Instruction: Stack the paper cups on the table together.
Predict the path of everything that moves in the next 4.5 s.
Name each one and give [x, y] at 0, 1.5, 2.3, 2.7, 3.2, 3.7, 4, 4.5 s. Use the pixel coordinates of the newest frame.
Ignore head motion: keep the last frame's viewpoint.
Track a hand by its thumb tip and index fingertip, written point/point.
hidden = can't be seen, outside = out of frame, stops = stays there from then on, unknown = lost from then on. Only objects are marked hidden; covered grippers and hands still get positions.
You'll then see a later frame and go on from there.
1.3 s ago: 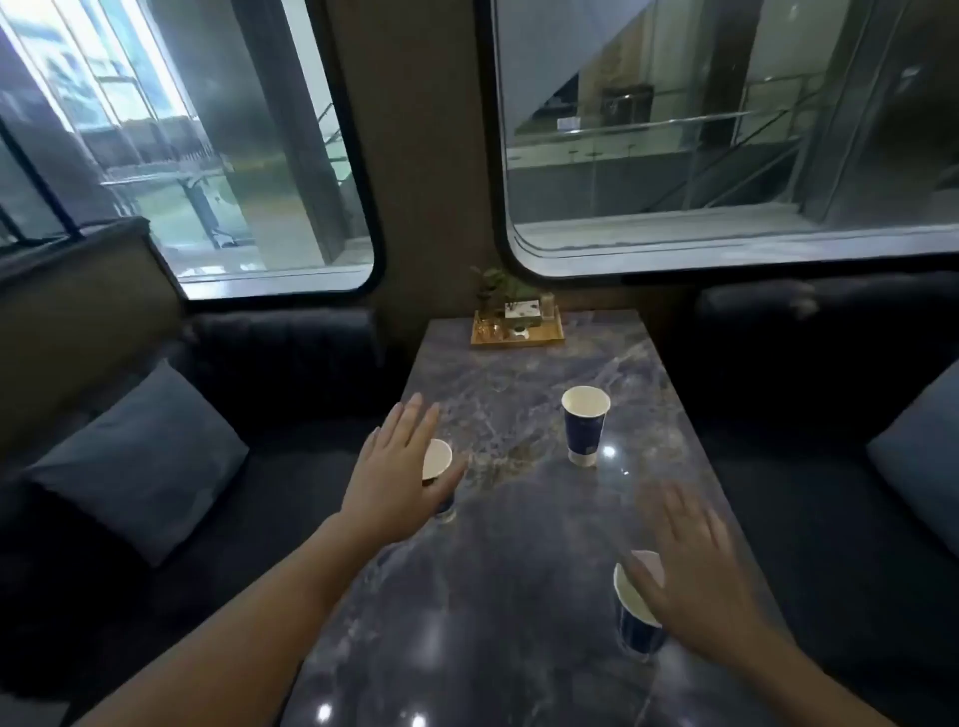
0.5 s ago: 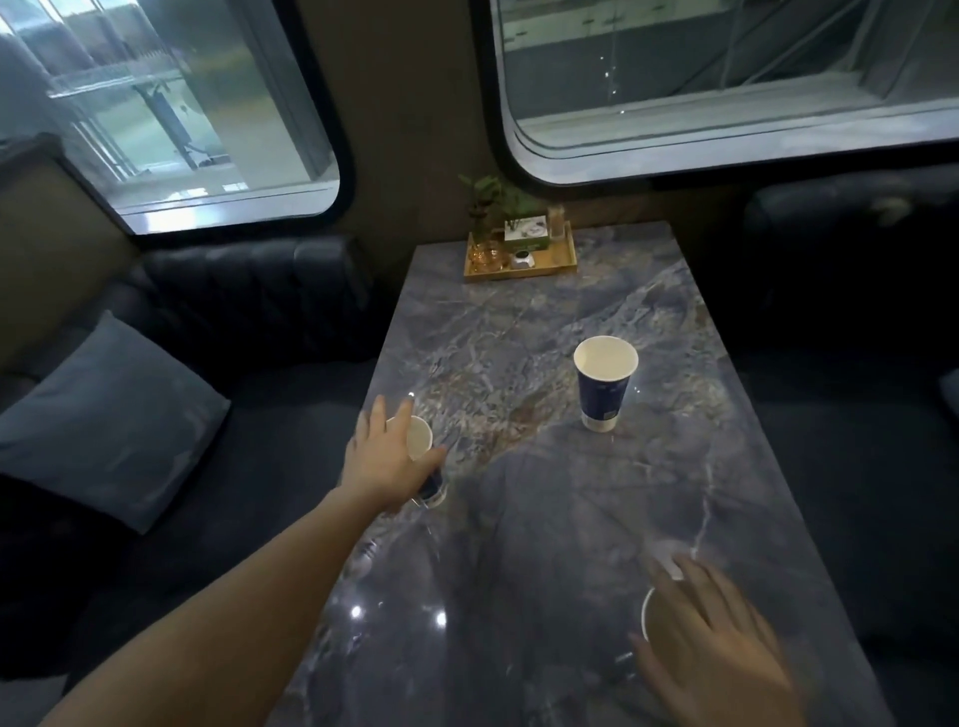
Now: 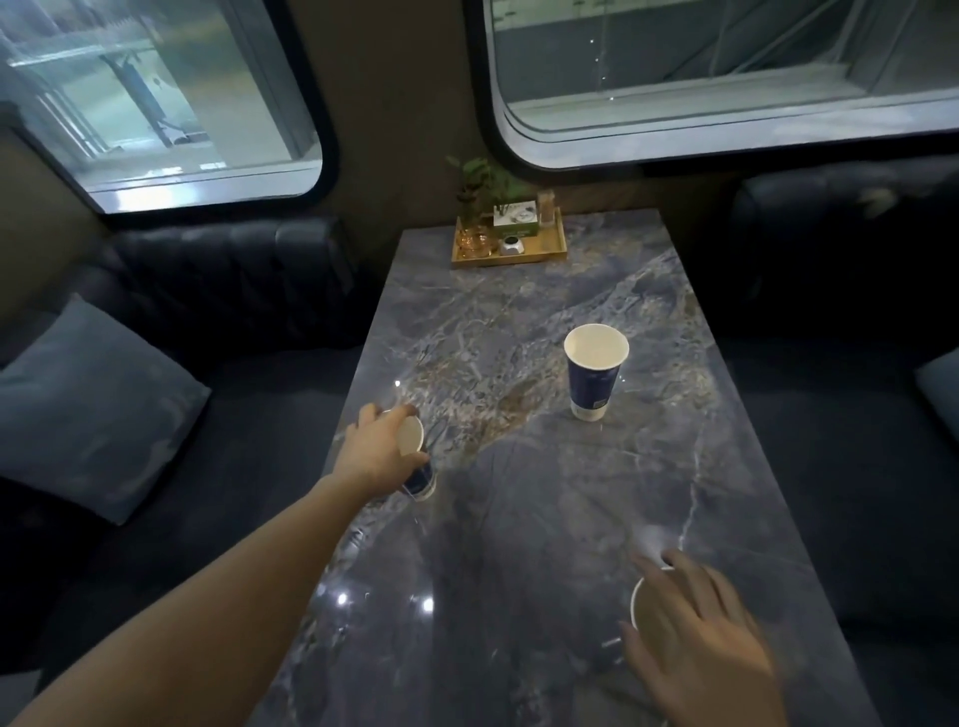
blue paper cup: [415, 457] [415, 653] outside outside outside outside outside outside
blue paper cup: [646, 618] [657, 623] [608, 685] [578, 720] outside outside outside outside
left hand: [426, 455]/[412, 411] [381, 686]/[328, 602] outside/[289, 723] outside outside outside outside outside
right hand: [625, 623]/[633, 568] [630, 661]/[639, 583] outside/[624, 651] outside/[629, 677] outside outside outside outside

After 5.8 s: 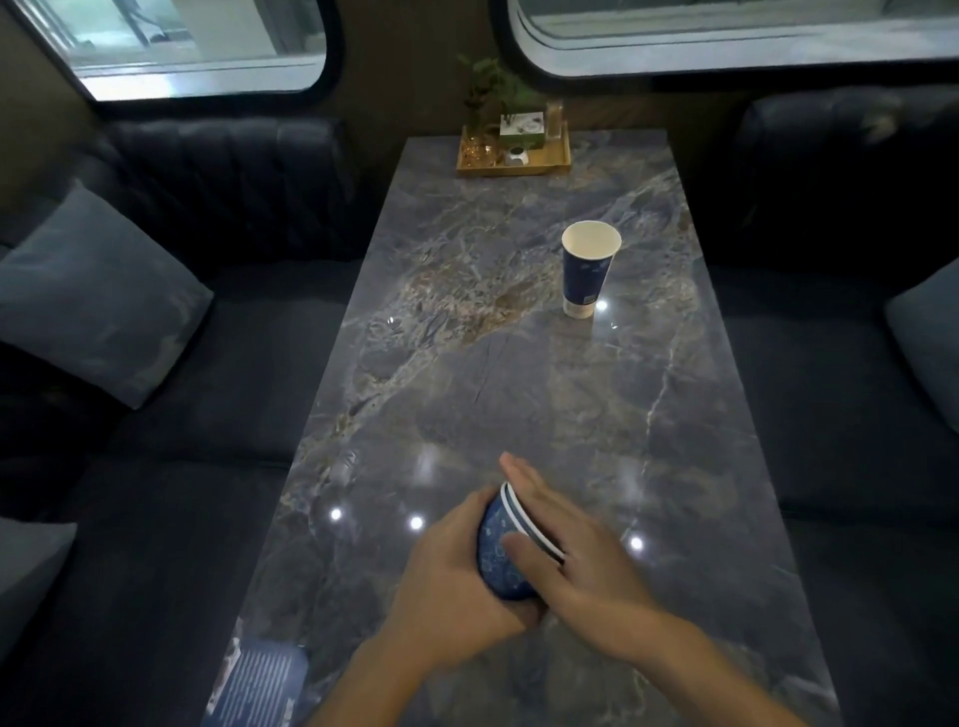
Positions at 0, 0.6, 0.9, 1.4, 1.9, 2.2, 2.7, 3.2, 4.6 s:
blue paper cup: [501, 558] [466, 467] [466, 451] [485, 453] [489, 452] [483, 450] [481, 474] [449, 571] [471, 720]
blue paper cup: [524, 528] [482, 438] [479, 425] [499, 433] [503, 433] [497, 428] [497, 448] [469, 537] [514, 691]
blue paper cup: [587, 268] [587, 268] [587, 268] [587, 268] [582, 270] [583, 271] [566, 321] [602, 466] [541, 673]
left hand: [540, 603]/[529, 497] [508, 489]/[473, 417] [502, 465]/[463, 408] [515, 470]/[483, 413] [514, 472]/[484, 414] [510, 469]/[475, 410] [511, 499]/[472, 427] [494, 612]/[449, 510] outside/[503, 633]
right hand: [501, 535]/[495, 459] [566, 445]/[567, 411] [608, 344]/[608, 314] [572, 260]/[592, 214] [562, 258]/[568, 228] [569, 273]/[563, 243] [565, 310]/[569, 281] [654, 457]/[658, 410] [553, 694]/[543, 588]

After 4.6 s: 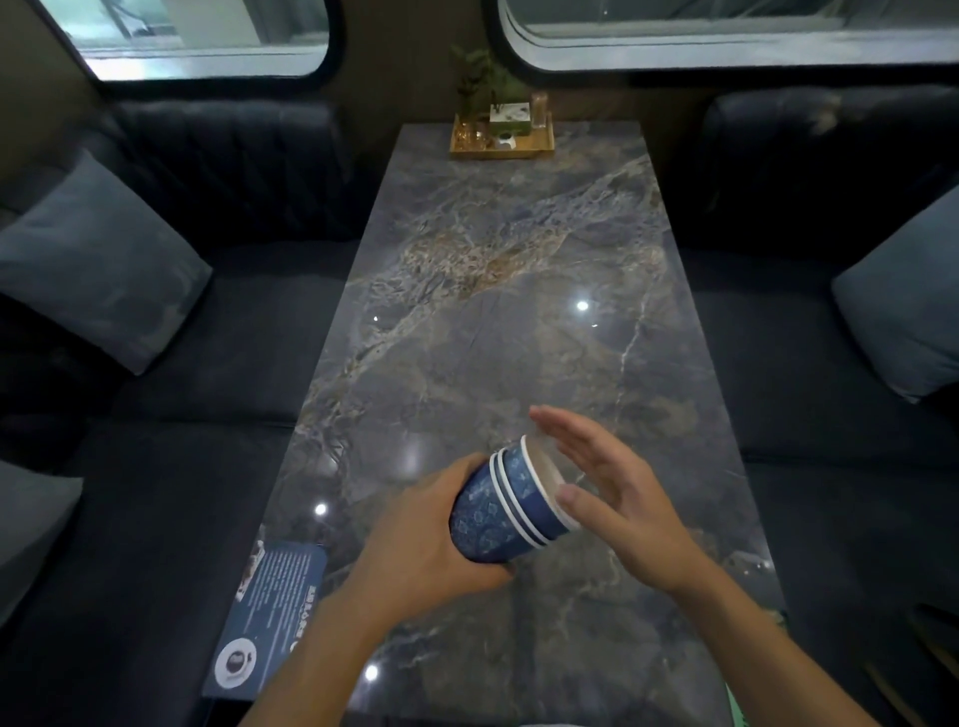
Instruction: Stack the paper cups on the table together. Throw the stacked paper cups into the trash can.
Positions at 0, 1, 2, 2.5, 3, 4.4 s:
blue paper cup: [482, 522] [488, 541] outside outside outside outside
blue paper cup: [515, 501] [527, 521] outside outside outside outside
blue paper cup: [536, 487] [543, 518] outside outside outside outside
left hand: [515, 572]/[507, 461] [528, 607]/[527, 484] outside outside outside outside
right hand: [546, 484]/[538, 417] [506, 532]/[506, 461] outside outside outside outside

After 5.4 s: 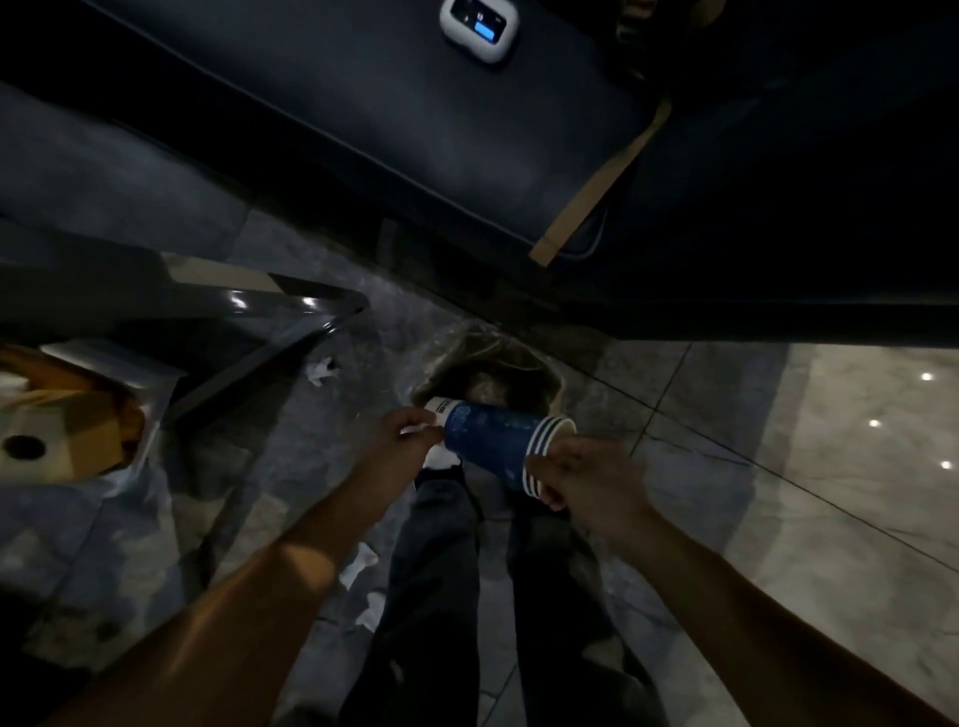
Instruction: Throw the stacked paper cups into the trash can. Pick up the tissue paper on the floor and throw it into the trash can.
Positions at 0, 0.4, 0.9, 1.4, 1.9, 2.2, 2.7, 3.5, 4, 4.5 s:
blue paper cup: [487, 441] [487, 407] [504, 394] [489, 394] [489, 394] [489, 394] [489, 394] hidden hidden hidden
blue paper cup: [539, 454] [517, 419] [511, 393] [489, 394] [489, 394] [489, 394] [489, 394] hidden hidden hidden
blue paper cup: [553, 453] [531, 416] [516, 395] [489, 393] [489, 393] [489, 393] [489, 393] hidden hidden hidden
crumpled white tissue: [372, 610] [372, 610] [372, 610] [372, 610] [372, 610] [372, 610] [372, 610] [383, 606] [350, 626] [314, 627]
crumpled white tissue: [358, 565] [358, 565] [358, 565] [358, 565] [358, 565] [358, 565] [358, 565] [349, 583] [336, 592] [319, 568]
left hand: [439, 432]/[435, 421] [475, 426]/[485, 407] [485, 420]/[502, 406] [434, 441]/[436, 456] [385, 597]/[381, 630] outside outside [389, 610]/[372, 591] [348, 630]/[346, 619] [316, 620]/[314, 620]
right hand: [527, 459]/[545, 486] [505, 418]/[518, 440] [496, 413]/[486, 406] [509, 433]/[516, 438] [528, 496]/[545, 501] [503, 573]/[514, 585] [410, 643]/[424, 653] [373, 560]/[370, 555] [351, 572]/[348, 573] [333, 566]/[327, 561]

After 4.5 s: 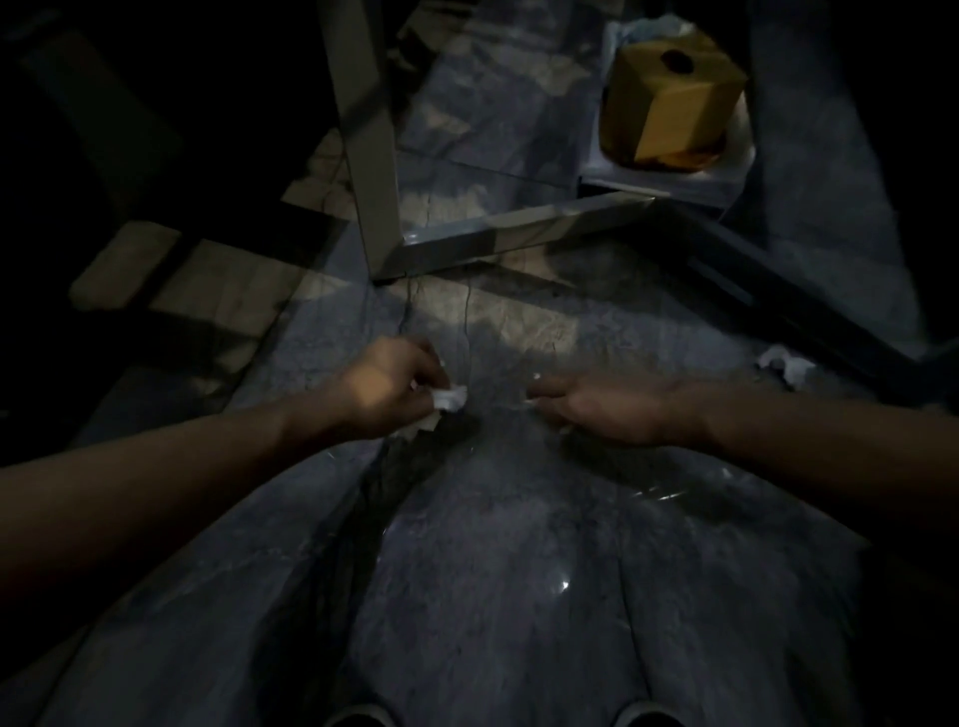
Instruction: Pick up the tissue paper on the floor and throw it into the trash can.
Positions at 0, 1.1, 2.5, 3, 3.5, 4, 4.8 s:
crumpled white tissue: [437, 405] [523, 368] [535, 365] [535, 357] [590, 333] [774, 357] outside
crumpled white tissue: [533, 399] hidden hidden hidden hidden outside outside
small crumpled white tissue: [787, 366] hidden [748, 402] [762, 386] [801, 360] outside outside
left hand: [462, 402]/[443, 405] [518, 380]/[534, 353] [533, 366]/[544, 364] [542, 349]/[542, 354] [592, 324]/[593, 324] [768, 345]/[757, 347] outside
right hand: [544, 420]/[528, 413] [763, 388]/[748, 384] [745, 398]/[753, 396] [775, 384]/[765, 378] [791, 366]/[806, 356] outside outside

